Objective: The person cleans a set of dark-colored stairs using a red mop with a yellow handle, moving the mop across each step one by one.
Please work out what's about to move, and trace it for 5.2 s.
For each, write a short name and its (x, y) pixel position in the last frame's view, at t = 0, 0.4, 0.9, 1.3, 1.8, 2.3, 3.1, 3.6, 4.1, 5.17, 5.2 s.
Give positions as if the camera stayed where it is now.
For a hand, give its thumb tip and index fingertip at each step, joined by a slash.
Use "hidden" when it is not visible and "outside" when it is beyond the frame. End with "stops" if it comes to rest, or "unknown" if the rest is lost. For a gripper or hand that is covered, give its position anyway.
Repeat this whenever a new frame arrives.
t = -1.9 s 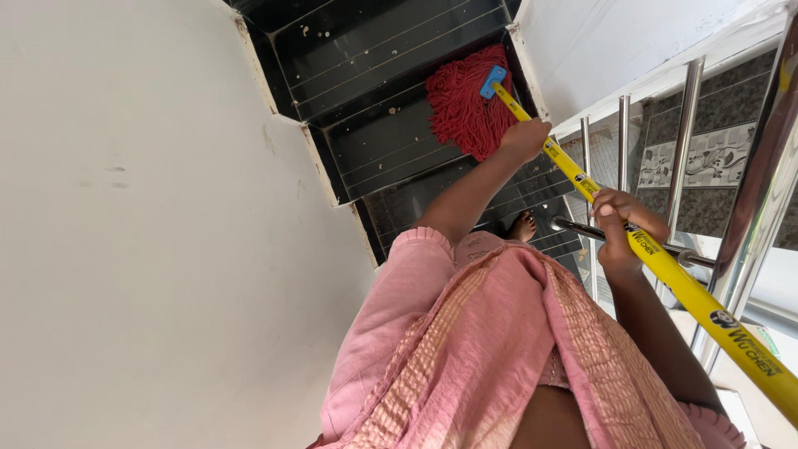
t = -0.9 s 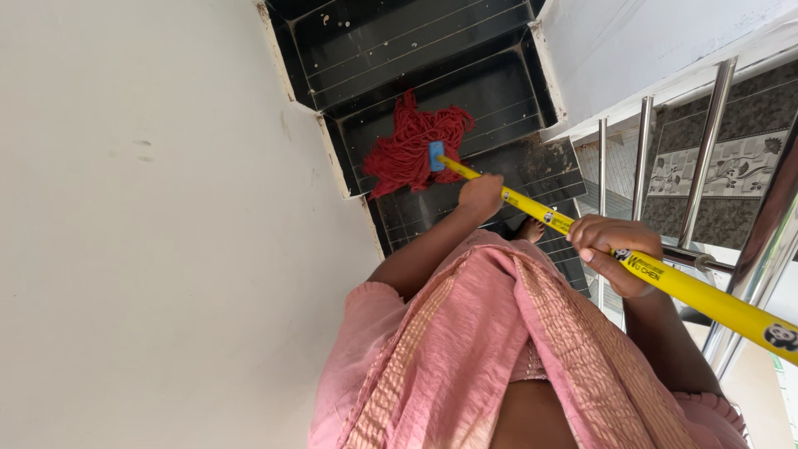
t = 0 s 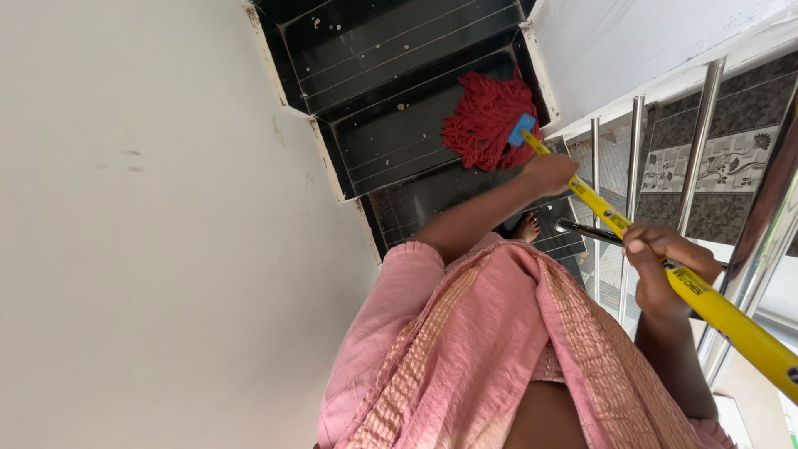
red string mop with yellow handle: (586, 195) (529, 199) (551, 170) (578, 170) (547, 194) (536, 190) (599, 206) (530, 209) (569, 158) (551, 182) (547, 189)
left hand: (565, 182)/(566, 176) (509, 189)/(506, 180) (529, 156)/(531, 149) (559, 148)/(562, 142) (525, 177)/(526, 171) (509, 176)/(508, 170) (577, 188)/(575, 186) (501, 196)/(499, 191) (549, 140)/(550, 131) (589, 232)/(586, 220) (588, 233)/(585, 222)
right hand: (635, 244)/(657, 247) (573, 263)/(593, 278) (574, 228)/(591, 245) (605, 219)/(613, 233) (576, 257)/(599, 271) (577, 244)/(598, 257) (653, 262)/(666, 280) (588, 266)/(613, 278) (598, 212)/(611, 225) (737, 400)/(766, 420) (735, 401)/(766, 421)

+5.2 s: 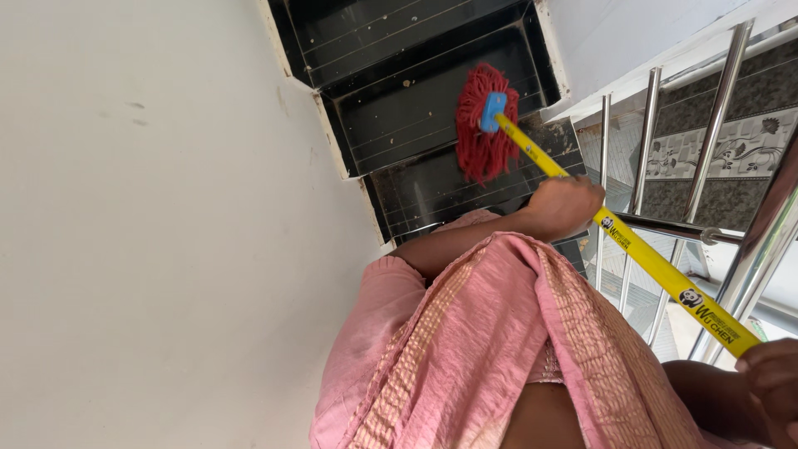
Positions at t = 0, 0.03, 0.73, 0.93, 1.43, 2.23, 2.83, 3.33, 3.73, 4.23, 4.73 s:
red string mop with yellow handle: (549, 166) (545, 173) (594, 271) (536, 204) (564, 140) (583, 161) (463, 133) (467, 159) (544, 150) (442, 149) (457, 166)
left hand: (588, 215)/(585, 203) (586, 217)/(583, 205) (581, 257)/(578, 249) (585, 245)/(582, 237) (603, 185)/(602, 173) (574, 150)/(577, 135) (454, 132)/(449, 117) (460, 158)/(456, 148) (545, 139)/(542, 129) (434, 141)/(431, 127) (451, 160)/(447, 152)
right hand: (736, 380)/(764, 399) (734, 381)/(765, 400) (730, 364)/(748, 378) (735, 353)/(751, 368) (721, 308)/(726, 323) (605, 234)/(612, 222) (503, 179)/(507, 175) (517, 187)/(517, 192) (569, 201)/(573, 201) (467, 200)/(468, 195) (498, 209)/(498, 208)

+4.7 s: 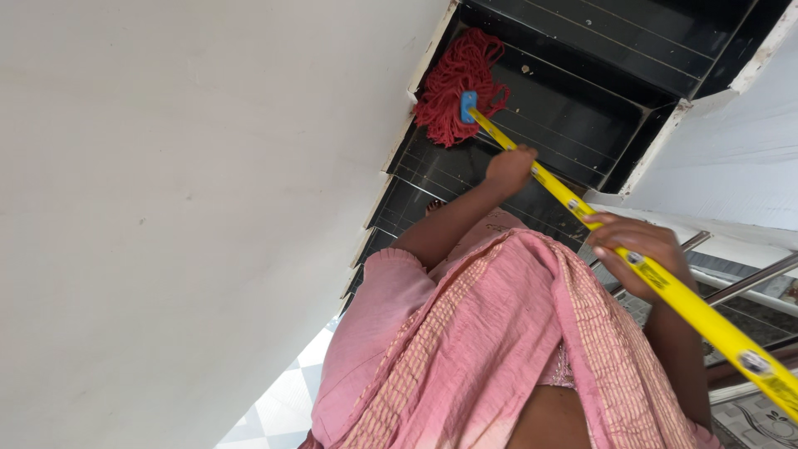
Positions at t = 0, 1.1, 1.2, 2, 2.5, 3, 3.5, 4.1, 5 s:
red string mop with yellow handle: (551, 183) (547, 159) (552, 162) (559, 171) (557, 169) (554, 168) (608, 196) (583, 177) (546, 171)
left hand: (527, 171)/(530, 161) (526, 143)/(529, 130) (531, 144)/(534, 132) (538, 148)/(542, 138) (535, 150)/(539, 140) (538, 158)/(543, 137) (593, 194)/(600, 174) (574, 167)/(580, 156) (530, 161)/(532, 150)
right hand: (593, 251)/(594, 249) (564, 226)/(576, 227) (566, 233)/(581, 231) (567, 243)/(578, 241) (569, 238)/(579, 241) (561, 229)/(580, 237) (625, 258)/(632, 267) (584, 241)/(599, 245) (565, 238)/(586, 239)

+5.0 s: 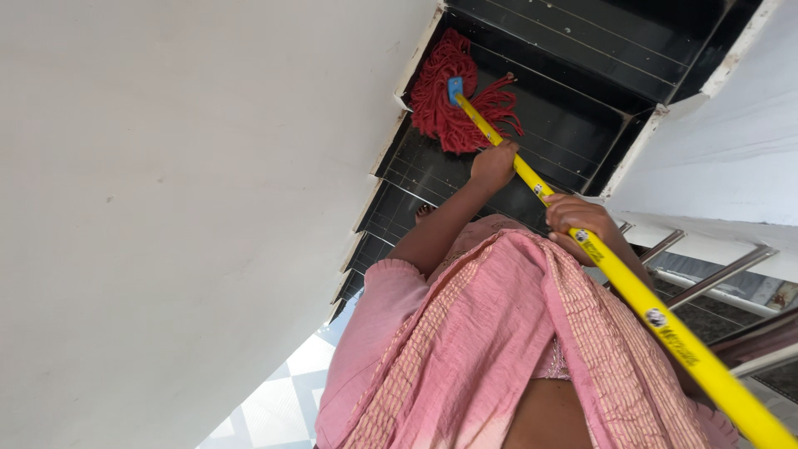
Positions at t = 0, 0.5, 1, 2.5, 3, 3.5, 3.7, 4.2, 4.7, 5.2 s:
red string mop with yellow handle: (526, 173) (616, 229) (569, 179) (611, 206) (526, 157) (521, 176) (528, 189) (591, 209) (523, 158) (527, 191)
left hand: (512, 165)/(514, 154) (591, 215)/(597, 209) (549, 167)/(559, 154) (591, 197)/(592, 188) (514, 147)/(517, 132) (503, 167)/(505, 156) (509, 179)/(510, 170) (572, 196)/(578, 191) (510, 151)/(517, 135) (507, 180)/(510, 173)
right hand: (545, 237)/(564, 238) (652, 292)/(662, 303) (582, 233)/(593, 240) (644, 264)/(648, 273) (532, 215)/(544, 217) (544, 233)/(559, 235) (563, 243)/(573, 249) (618, 264)/(624, 273) (530, 224)/(545, 223) (564, 248)/(575, 249)

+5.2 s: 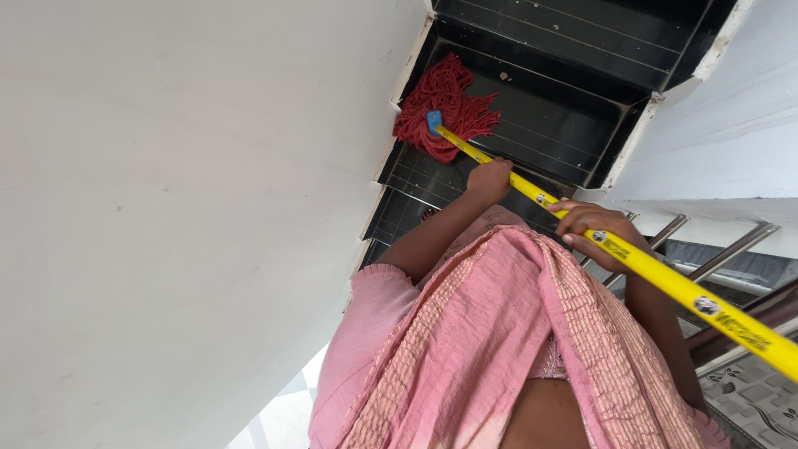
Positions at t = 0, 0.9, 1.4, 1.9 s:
red string mop with yellow handle: (525, 187) (567, 167) (515, 152) (537, 179)
left hand: (506, 178)/(509, 171) (554, 158)/(560, 145) (501, 143)/(506, 125) (513, 168)/(511, 162)
right hand: (564, 241)/(575, 242) (575, 228)/(583, 224) (527, 220)/(536, 212) (584, 244)/(588, 238)

